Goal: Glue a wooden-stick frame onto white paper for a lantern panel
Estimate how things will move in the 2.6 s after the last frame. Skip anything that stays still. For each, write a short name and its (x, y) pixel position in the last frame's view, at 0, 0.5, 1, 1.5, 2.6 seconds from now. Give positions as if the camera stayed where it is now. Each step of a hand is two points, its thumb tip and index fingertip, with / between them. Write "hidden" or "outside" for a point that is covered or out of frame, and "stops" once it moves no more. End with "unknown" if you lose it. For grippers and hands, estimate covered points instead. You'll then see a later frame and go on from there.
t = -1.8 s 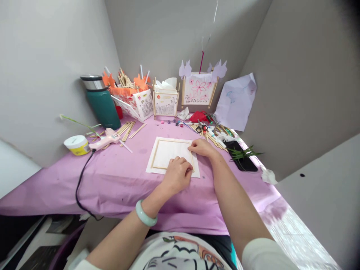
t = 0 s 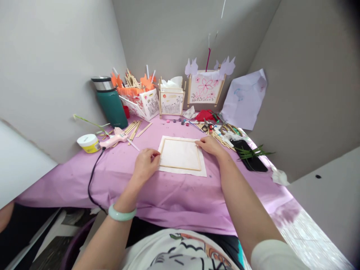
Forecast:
pink hot glue gun: (116, 137) (116, 137) (116, 137) (117, 136) (197, 121)
left hand: (158, 156)/(161, 156) (155, 157)/(158, 158) (137, 146)/(140, 145) (110, 143)/(111, 141) (171, 133)/(169, 134)
right hand: (197, 142)/(200, 148) (199, 140)/(200, 142) (203, 136)/(203, 137) (201, 140)/(201, 142) (185, 119)/(179, 121)

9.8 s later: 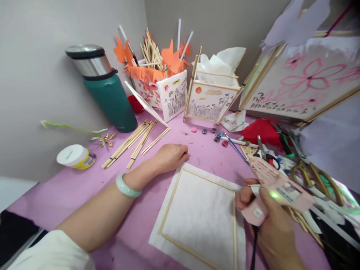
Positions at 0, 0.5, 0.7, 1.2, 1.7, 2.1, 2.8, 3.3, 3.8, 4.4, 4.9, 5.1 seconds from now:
pink hot glue gun: (276, 191) (262, 186) (299, 198) (271, 185) (258, 176) (249, 173) (245, 172) (246, 169) (270, 172) (238, 178) (136, 147) (134, 145)
white paper with wooden-stick frame: (201, 218) (201, 218) (201, 218) (200, 218) (200, 217) (198, 214) (199, 217) (202, 216) (202, 216) outside stops
left hand: (187, 156)/(184, 158) (185, 155)/(183, 157) (189, 157)/(188, 159) (185, 166)/(186, 168) (179, 162)/(182, 164) (180, 162)/(181, 161) (178, 162)/(180, 164) (178, 160)/(180, 161) (177, 157)/(181, 158) (219, 216)/(218, 199) (131, 156)/(134, 152) (128, 153)/(127, 154)
right hand: (260, 190)/(250, 184) (252, 185)/(242, 181) (280, 191)/(266, 186) (255, 183)/(242, 193) (246, 187)/(245, 186) (246, 185)/(247, 180) (243, 184)/(243, 180) (243, 181)/(244, 177) (251, 177)/(253, 177) (227, 188)/(209, 169) (220, 200)/(214, 197) (232, 189)/(226, 189)

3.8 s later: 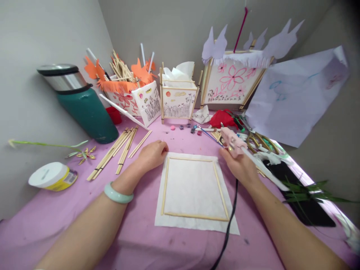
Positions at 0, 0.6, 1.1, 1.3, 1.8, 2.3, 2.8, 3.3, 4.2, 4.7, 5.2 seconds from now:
pink hot glue gun: (232, 142) (208, 144) (123, 150) stops
white paper with wooden-stick frame: (193, 188) (194, 206) (194, 206) (194, 206) (195, 188) (195, 186) stops
left hand: (163, 151)/(167, 152) (202, 173)/(200, 165) (120, 157)/(121, 156) (116, 156)/(114, 160) (169, 150)/(172, 151) (167, 152)/(169, 154) (168, 148)/(170, 149) (179, 153)/(181, 155) (181, 162)/(181, 155) (199, 178)/(200, 165) (208, 208)/(207, 175)
right hand: (221, 149)/(223, 150) (201, 149)/(189, 146) (202, 168)/(198, 169) (209, 159)/(206, 162) (211, 152)/(207, 154) (211, 154)/(209, 158) (212, 150)/(209, 152) (219, 152)/(214, 153) (222, 168)/(224, 172) (219, 170)/(225, 173) (219, 170)/(225, 173)

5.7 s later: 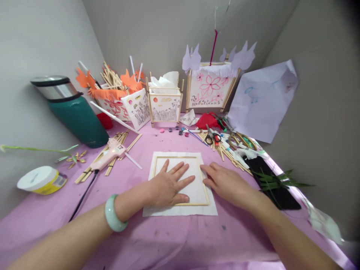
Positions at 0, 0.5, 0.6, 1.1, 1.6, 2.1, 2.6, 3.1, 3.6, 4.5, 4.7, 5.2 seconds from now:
right hand: (205, 176)/(202, 170) (202, 197)/(202, 175) (202, 199)/(203, 175) (203, 209)/(202, 178) (203, 215)/(205, 181) (204, 212)/(205, 181) outside/(184, 222) outside/(195, 232) (186, 176)/(182, 169) (171, 155)/(172, 158) stops

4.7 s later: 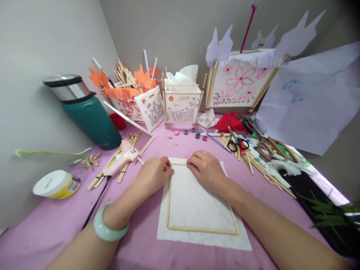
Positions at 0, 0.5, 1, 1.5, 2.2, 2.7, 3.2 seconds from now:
green leafy sprig: (334, 218) (334, 218) (334, 218) (334, 218) (337, 216) (349, 209) (193, 165)
left hand: (171, 169)/(170, 169) (173, 169)/(172, 166) (174, 166)/(173, 164) (175, 163)/(173, 159) (174, 164)/(174, 162) (178, 166)/(178, 165) (196, 185)/(201, 168)
right hand: (188, 163)/(189, 166) (188, 164)/(189, 166) (189, 163)/(189, 164) (341, 213)/(325, 206) (357, 218)/(353, 222) (359, 214)/(353, 216) (198, 173)/(200, 178)

